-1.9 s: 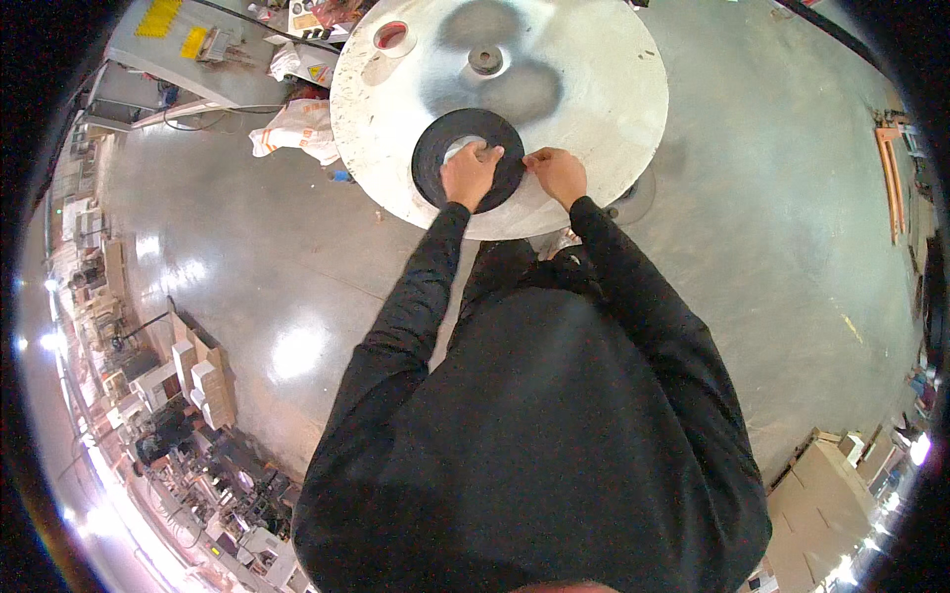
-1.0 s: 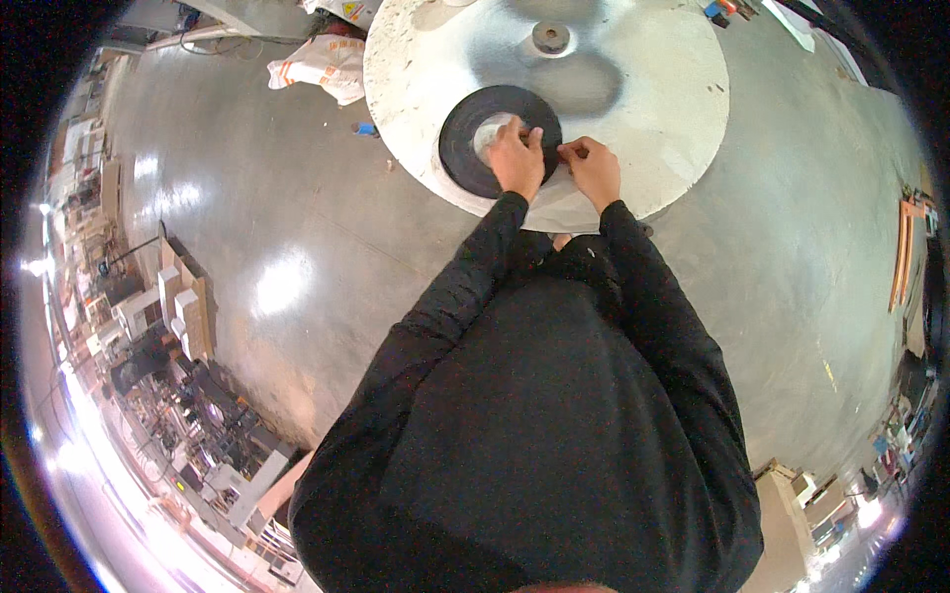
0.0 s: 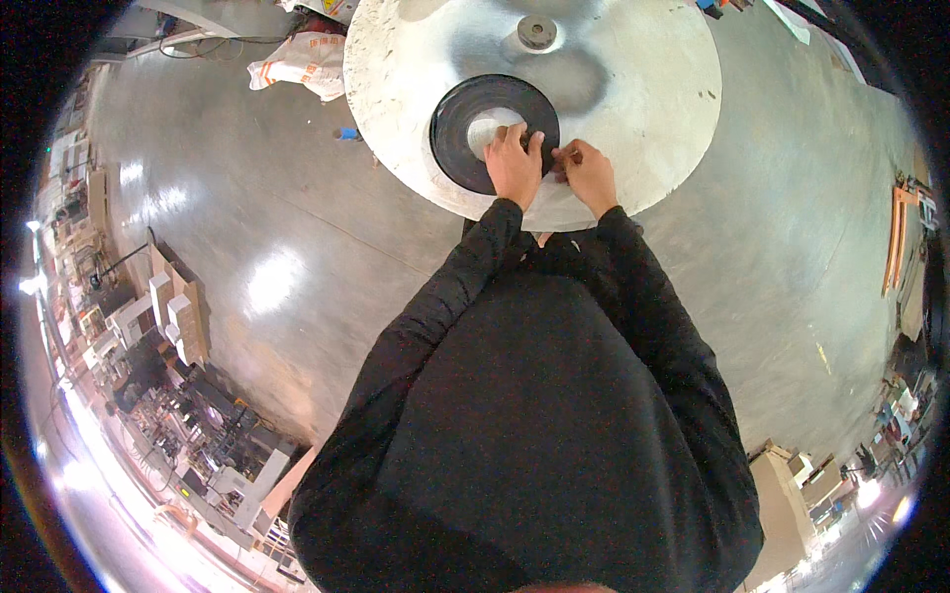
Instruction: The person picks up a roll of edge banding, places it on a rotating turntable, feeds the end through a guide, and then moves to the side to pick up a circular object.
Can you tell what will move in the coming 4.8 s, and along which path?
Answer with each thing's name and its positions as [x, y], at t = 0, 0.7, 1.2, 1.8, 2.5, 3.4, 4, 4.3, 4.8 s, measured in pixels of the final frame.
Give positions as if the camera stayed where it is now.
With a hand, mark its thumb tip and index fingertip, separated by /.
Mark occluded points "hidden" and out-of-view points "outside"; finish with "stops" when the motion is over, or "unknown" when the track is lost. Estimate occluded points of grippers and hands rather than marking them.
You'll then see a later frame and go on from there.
black edge banding roll: [494, 133] [491, 140] [496, 141] [509, 148] [516, 146] [515, 145] stops
left hand: [540, 134]/[524, 125] [528, 133]/[511, 125] [502, 169]/[505, 161] [543, 163]/[539, 153] [561, 152]/[545, 140] [535, 179]/[535, 168] [547, 143]/[543, 132] [484, 148]/[499, 140] [525, 167]/[531, 164]
right hand: [556, 151]/[559, 154] [555, 135]/[557, 136] [552, 104]/[552, 103] [563, 130]/[568, 126] [575, 161]/[580, 163] [574, 148]/[576, 146] [566, 136]/[571, 123] stops

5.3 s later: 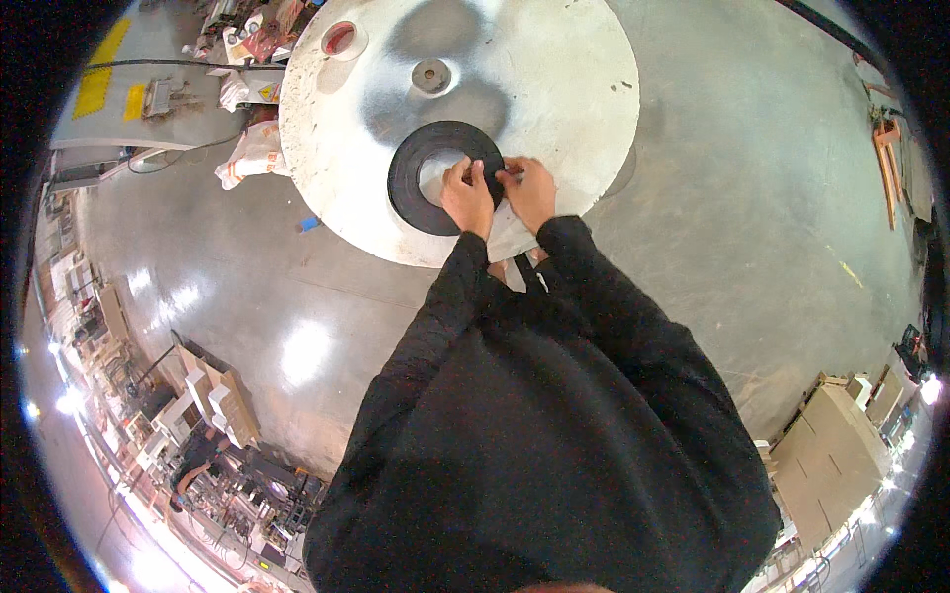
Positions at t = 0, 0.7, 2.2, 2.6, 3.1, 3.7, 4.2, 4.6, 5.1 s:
black edge banding roll: [447, 176] [438, 180] [418, 177] [405, 179] [400, 171] stops
left hand: [478, 163]/[467, 159] [458, 205]/[456, 201] [457, 222]/[441, 194] [438, 220]/[417, 196] [403, 191]/[393, 182] [443, 211]/[416, 186] [396, 146]/[366, 125] stops
right hand: [501, 174]/[505, 163] [488, 160]/[492, 152] [473, 200]/[447, 186] [460, 206]/[424, 176] [451, 199]/[418, 165] [456, 197]/[427, 177] [451, 201]/[424, 180] [450, 203]/[421, 181] [443, 209]/[414, 189]

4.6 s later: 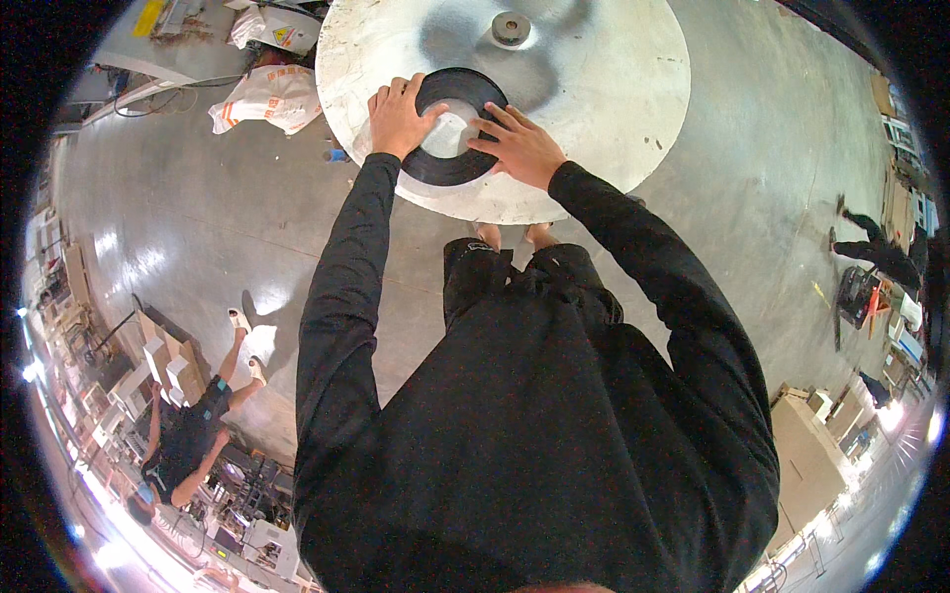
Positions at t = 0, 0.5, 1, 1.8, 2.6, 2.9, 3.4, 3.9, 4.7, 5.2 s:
black edge banding roll: [451, 126] [447, 129] [446, 131] [439, 127] [447, 126] [451, 135] [461, 128] [465, 129] [451, 151] [678, 314]
left hand: [445, 103]/[421, 75] [437, 100]/[420, 74] [489, 194]/[461, 149] [481, 176]/[455, 146] [496, 172]/[468, 148] [502, 180]/[478, 154] [515, 171]/[485, 148] [515, 175]/[494, 149] [502, 196]/[472, 175] [671, 356]/[660, 313]
right hand: [493, 171]/[469, 142] [485, 176]/[460, 149] [487, 182]/[466, 152] [481, 169]/[458, 141] [484, 164]/[468, 141] [510, 185]/[479, 142] [524, 176]/[489, 136] [533, 181]/[490, 137] [507, 185]/[479, 166] [688, 354]/[676, 315]

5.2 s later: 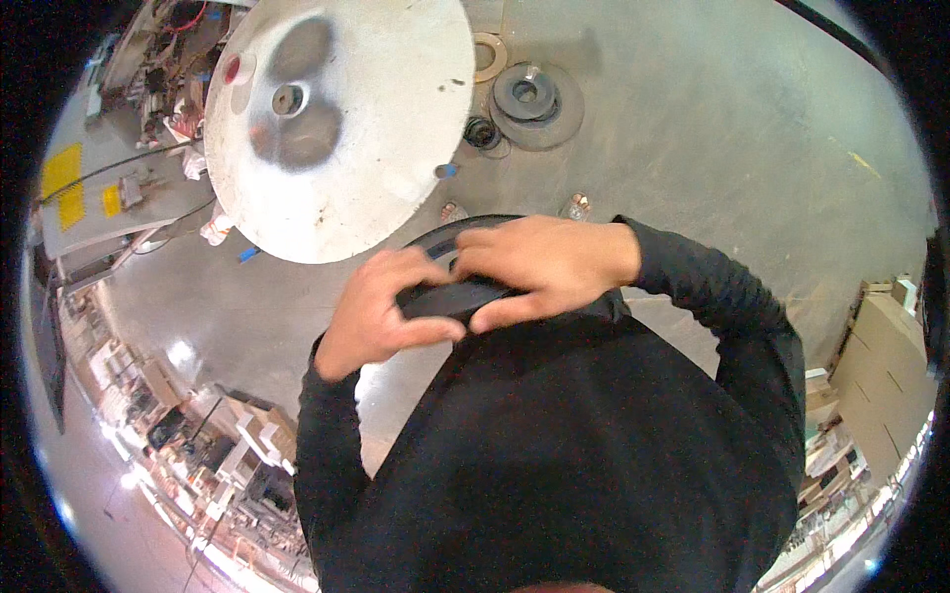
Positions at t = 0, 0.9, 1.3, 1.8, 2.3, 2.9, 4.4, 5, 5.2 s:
black edge banding roll: [463, 274] [777, 183] [718, 85] [643, 80] [638, 82] [634, 79] [629, 73] [608, 74] [610, 73]
stack of dark edge banding rolls: [533, 104] [533, 104] [533, 104] [533, 104] [536, 109] [540, 97] [541, 92] [550, 80] [546, 76]
left hand: [465, 330]/[445, 281] [790, 185]/[769, 159] [717, 82]/[703, 63] [574, 108]/[561, 117] [553, 100]/[522, 99] [559, 106]/[536, 107] [570, 97]/[537, 97] [567, 85]/[546, 89] [550, 79]/[539, 86]
right hand: [486, 323]/[472, 274] [807, 207]/[775, 198] [731, 106]/[721, 108] [639, 79]/[635, 89] [641, 76]/[634, 88] [638, 72]/[631, 83] [630, 69]/[624, 78] [607, 72]/[604, 84] [608, 72]/[605, 83]

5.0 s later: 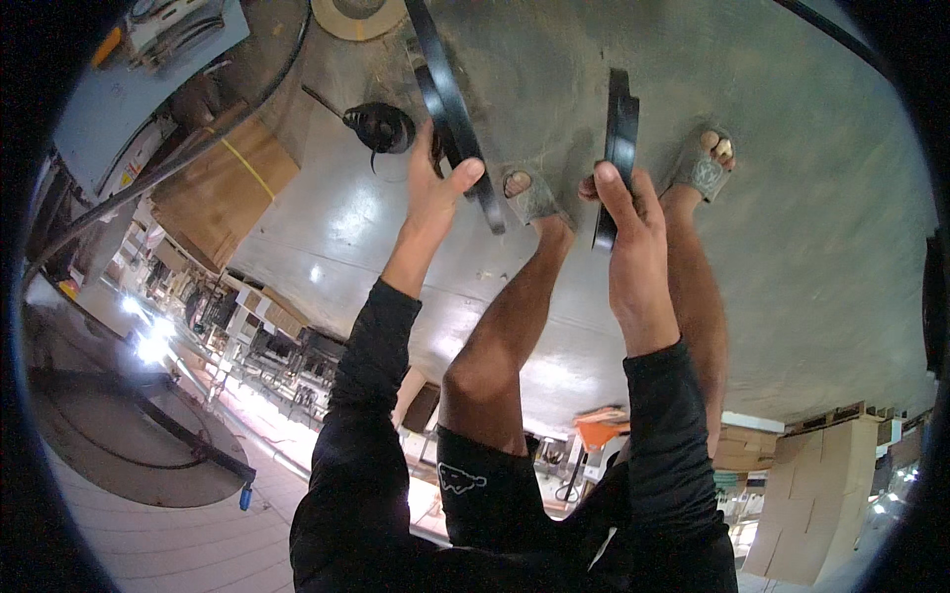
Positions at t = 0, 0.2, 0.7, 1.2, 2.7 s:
black edge banding roll: [616, 156] [625, 151] [619, 140] [656, 141] [584, 291]
stack of dark edge banding rolls: [451, 110] [437, 106] [348, 55] outside outside
left hand: [475, 159]/[452, 116] [412, 165]/[428, 121] [283, 53]/[334, 34] outside [568, 334]/[590, 308]
right hand: [606, 166]/[590, 175] [609, 165]/[595, 174] [608, 146]/[593, 160] [652, 148]/[632, 154] [571, 353]/[592, 314]

